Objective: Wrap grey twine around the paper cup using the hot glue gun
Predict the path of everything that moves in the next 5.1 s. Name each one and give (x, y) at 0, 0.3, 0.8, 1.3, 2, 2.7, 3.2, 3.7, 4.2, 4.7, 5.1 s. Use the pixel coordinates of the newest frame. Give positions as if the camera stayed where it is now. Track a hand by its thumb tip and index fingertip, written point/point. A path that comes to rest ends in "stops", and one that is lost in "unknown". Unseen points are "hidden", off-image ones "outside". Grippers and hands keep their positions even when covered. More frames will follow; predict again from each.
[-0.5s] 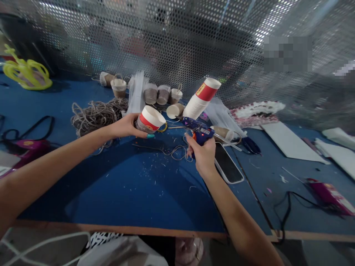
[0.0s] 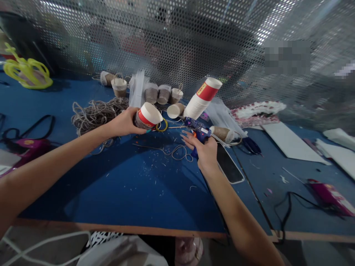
red and white paper cup partly wrapped in twine: (147, 118) (146, 121) (146, 113) (153, 124) (156, 128) (163, 135) (159, 135) (156, 132) (152, 134) stops
blue hot glue gun: (199, 131) (206, 128) (203, 129) (196, 132) (192, 134) (186, 139) (187, 142) (195, 139) (187, 140) stops
left hand: (148, 131)/(146, 117) (143, 133)/(143, 117) (144, 123)/(145, 103) (155, 132)/(155, 122) (156, 136)/(157, 127) (161, 146)/(161, 122) (160, 132)/(157, 123) (156, 144)/(155, 120) (152, 142)/(154, 126) stops
right hand: (187, 134)/(194, 132) (195, 131)/(201, 130) (191, 132)/(200, 131) (182, 134)/(196, 136) (178, 138)/(186, 134) (177, 140)/(177, 138) (175, 146)/(179, 137) (179, 142)/(199, 137) (176, 145)/(194, 134) (178, 148)/(194, 133) (178, 149)/(192, 134)

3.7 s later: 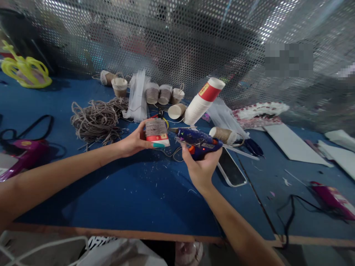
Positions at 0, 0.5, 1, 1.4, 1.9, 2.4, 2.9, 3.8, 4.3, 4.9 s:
red and white paper cup partly wrapped in twine: (156, 133) (152, 136) (152, 136) (152, 136) (152, 136) (152, 135) (151, 133) (144, 112) (142, 110) (143, 110)
blue hot glue gun: (197, 141) (188, 140) (186, 140) (186, 141) (186, 141) (187, 140) (189, 139) (192, 137) (193, 144) (193, 144)
left hand: (157, 146)/(156, 121) (153, 144)/(155, 127) (152, 144)/(155, 127) (152, 144)/(155, 127) (151, 144)/(155, 128) (150, 143)/(155, 128) (151, 142)/(154, 126) (147, 118)/(144, 107) (146, 118)/(143, 103) (145, 116)/(145, 103)
right hand: (181, 144)/(201, 139) (177, 147)/(196, 136) (180, 150)/(196, 135) (179, 151)/(194, 135) (181, 150)/(195, 135) (181, 149)/(197, 136) (183, 148)/(200, 134) (185, 142)/(201, 138) (165, 141)/(169, 135) (154, 144)/(152, 143)

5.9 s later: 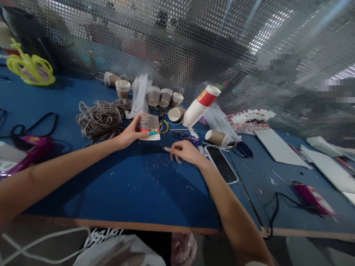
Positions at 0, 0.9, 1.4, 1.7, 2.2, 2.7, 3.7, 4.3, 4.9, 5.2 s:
red and white paper cup partly wrapped in twine: (149, 126) (154, 140) stops
strand of grey twine: (176, 157) (178, 154) (173, 154) (172, 154) (170, 154) stops
left hand: (151, 134)/(149, 116) (155, 148)/(161, 127) (147, 133)/(160, 128) (149, 137)/(159, 128) (149, 140)/(158, 128) (149, 140)/(158, 129) (153, 142)/(155, 129) stops
right hand: (163, 148)/(173, 157) (176, 136)/(172, 147) (170, 140)/(167, 150) (168, 140)/(166, 149) (167, 140)/(165, 150) (166, 140)/(165, 150) (163, 140)/(164, 149) stops

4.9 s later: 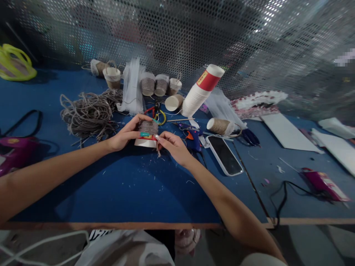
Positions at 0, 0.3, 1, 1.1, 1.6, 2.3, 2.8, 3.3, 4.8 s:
red and white paper cup partly wrapped in twine: (147, 134) (147, 134) (147, 134) (147, 134) (147, 134) (150, 134) (150, 135) (152, 136) (143, 116)
strand of grey twine: (164, 149) (164, 149) (164, 150) (164, 150) (164, 149) (160, 148) (159, 148) hidden (162, 135)
left hand: (143, 135)/(149, 121) (145, 136)/(150, 121) (138, 134)/(150, 121) (136, 132)/(150, 121) (149, 149)/(151, 120) (154, 150)/(153, 117) (155, 151)/(156, 119) (158, 147)/(160, 123) (148, 132)/(133, 102)
right hand: (154, 135)/(159, 144) (155, 135)/(159, 144) (155, 135)/(159, 144) (155, 134)/(159, 144) (158, 132)/(158, 141) (153, 142)/(163, 136) (153, 141)/(163, 136) (148, 146)/(163, 137) (175, 136)/(172, 140)

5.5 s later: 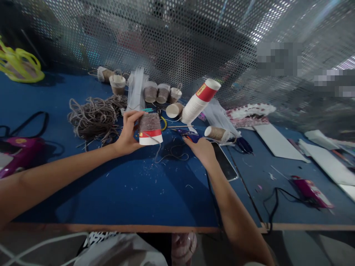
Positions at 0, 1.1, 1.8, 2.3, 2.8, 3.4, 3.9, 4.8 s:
left hand: (154, 146)/(145, 113) (157, 150)/(151, 114) (157, 149)/(152, 114) (158, 147)/(153, 114) (156, 145)/(150, 114) (156, 145)/(149, 113) (155, 144)/(146, 112) (156, 145)/(145, 111)
right hand: (184, 138)/(190, 144) (177, 145)/(190, 139) stops

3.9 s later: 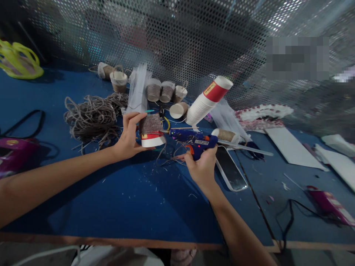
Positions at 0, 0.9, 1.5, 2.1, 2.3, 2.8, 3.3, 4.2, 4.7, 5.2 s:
red and white paper cup partly wrapped in twine: (151, 130) (151, 129) (153, 134) (155, 138) (156, 139) (156, 139) (155, 132) stops
blue hot glue gun: (196, 140) (196, 139) (196, 141) (192, 146) (193, 146) (192, 148) (199, 142) (194, 143) (195, 142) (196, 141)
strand of grey twine: (165, 157) (165, 158) (166, 160) (161, 160) (157, 159) (157, 163) (165, 161) stops
left hand: (156, 147)/(147, 113) (157, 149)/(145, 112) (154, 158)/(148, 117) (151, 157)/(154, 121) (146, 166)/(152, 122) (153, 155)/(161, 123) (152, 151)/(150, 118) stops
right hand: (184, 150)/(198, 142) (183, 150)/(197, 142) (184, 149)/(184, 140) (181, 156)/(180, 147) (182, 156)/(181, 147) (179, 155)/(180, 140) (183, 148)/(200, 142) (183, 153)/(199, 148) stops

